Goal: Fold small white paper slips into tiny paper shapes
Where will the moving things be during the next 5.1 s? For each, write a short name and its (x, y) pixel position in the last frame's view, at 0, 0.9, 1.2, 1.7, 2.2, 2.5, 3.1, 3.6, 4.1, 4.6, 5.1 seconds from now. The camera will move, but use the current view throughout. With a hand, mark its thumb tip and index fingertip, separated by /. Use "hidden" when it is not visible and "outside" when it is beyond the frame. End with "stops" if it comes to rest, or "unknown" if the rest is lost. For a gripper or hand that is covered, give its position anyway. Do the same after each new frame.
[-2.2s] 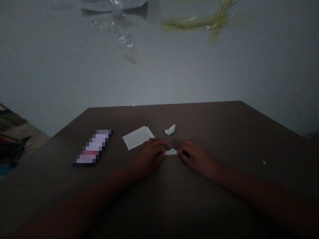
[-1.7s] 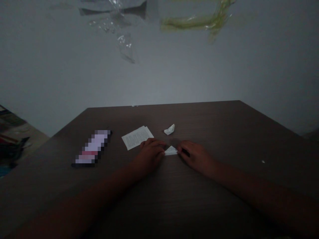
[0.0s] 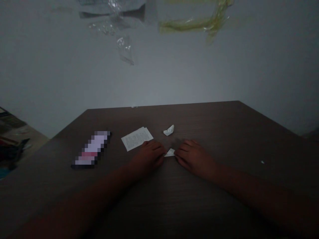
left hand: (160, 156)/(165, 157) (161, 159)/(167, 157) (160, 156)/(166, 157) (160, 154)/(165, 155) (159, 154)/(165, 156) (158, 154)/(164, 156) (158, 155)/(165, 155) (166, 163)/(170, 158) (169, 160)/(171, 154) stops
right hand: (176, 156)/(176, 159) (175, 158)/(175, 159) (175, 157)/(174, 159) (178, 153)/(177, 156) (178, 152)/(171, 151) (177, 153)/(170, 153) (181, 154)/(174, 156) (179, 150)/(172, 152) (174, 156)/(168, 150) (172, 157)/(169, 154) (174, 154)/(169, 151)

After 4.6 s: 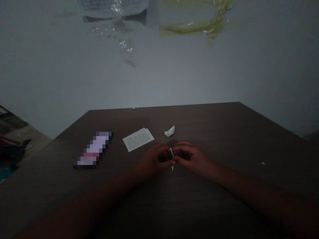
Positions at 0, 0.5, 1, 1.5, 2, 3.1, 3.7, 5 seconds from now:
left hand: (171, 161)/(171, 156) (168, 160)/(171, 154) (170, 161)/(173, 152) (168, 162)/(176, 153) (169, 162)/(174, 151) (168, 162)/(173, 154) (165, 162)/(173, 155) (164, 171)/(176, 170)
right hand: (173, 158)/(170, 155) (175, 155)/(170, 152) (174, 156)/(171, 152) (174, 155)/(177, 152) (177, 155)/(180, 154) (175, 157)/(174, 158) (175, 159)/(175, 160) (184, 169)/(170, 171)

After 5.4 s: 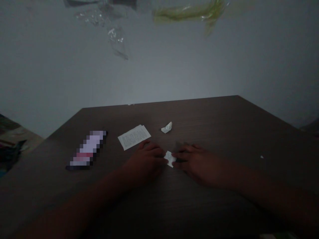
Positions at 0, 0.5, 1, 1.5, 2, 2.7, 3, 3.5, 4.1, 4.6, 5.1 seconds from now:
left hand: (160, 167)/(167, 166) (161, 173)/(166, 169) (163, 166)/(165, 166) (164, 161)/(166, 162) (163, 158)/(166, 161) (162, 159)/(163, 162) (163, 159)/(163, 163) (163, 159)/(170, 156) (161, 162)/(168, 155) (162, 162)/(168, 156) (167, 164)/(170, 159)
right hand: (183, 169)/(172, 168) (184, 170)/(173, 169) (178, 167)/(174, 169) (174, 162)/(175, 165) (174, 160)/(175, 162) (175, 159)/(177, 161) (176, 158)/(175, 159) (178, 162)/(175, 160) (177, 167)/(170, 158) (182, 159)/(178, 156) (176, 168)/(171, 158)

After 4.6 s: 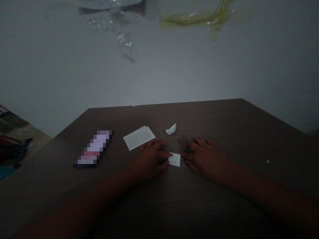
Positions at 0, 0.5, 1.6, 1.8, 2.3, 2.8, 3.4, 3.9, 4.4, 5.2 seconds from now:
small folded white paper slip: (174, 159) (173, 159) (176, 158) (176, 157) (176, 157) (176, 158) (175, 158) (175, 158) (176, 151) (175, 153)
left hand: (166, 163)/(172, 157) (171, 165)/(174, 160) (173, 161)/(174, 162) (172, 159)/(172, 162) (170, 157)/(171, 159) (173, 163)/(173, 164) (173, 160)/(170, 161) (172, 160)/(172, 161) (171, 158)/(171, 161) (175, 159)/(174, 153)
right hand: (186, 160)/(182, 157) (180, 169)/(175, 159) (178, 157)/(176, 160) (178, 158)/(177, 159) (180, 155)/(178, 157) (181, 157)/(178, 161) (182, 160)/(177, 161) (180, 158)/(179, 160) (176, 155)/(183, 155) (172, 156)/(175, 153)

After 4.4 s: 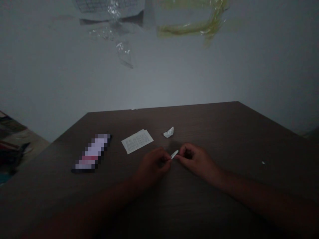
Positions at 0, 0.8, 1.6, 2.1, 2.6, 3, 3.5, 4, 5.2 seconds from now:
small folded white paper slip: (174, 155) (173, 157) (175, 157) (174, 159) (174, 159) (173, 157) (173, 161) (175, 166) (174, 152)
left hand: (169, 162)/(169, 164) (173, 163)/(172, 156) (172, 163)/(173, 158) (171, 164)/(173, 159) (174, 160)/(171, 159) (172, 158)/(169, 159) (170, 160)/(169, 165) (172, 162)/(171, 167) (164, 154)/(165, 154)
right hand: (175, 158)/(181, 158) (170, 159)/(173, 157) (175, 162)/(174, 160) (172, 158)/(173, 158) (172, 160)/(172, 156) (171, 164)/(173, 157) (171, 162)/(172, 161) (173, 163)/(176, 167) (178, 151)/(185, 153)

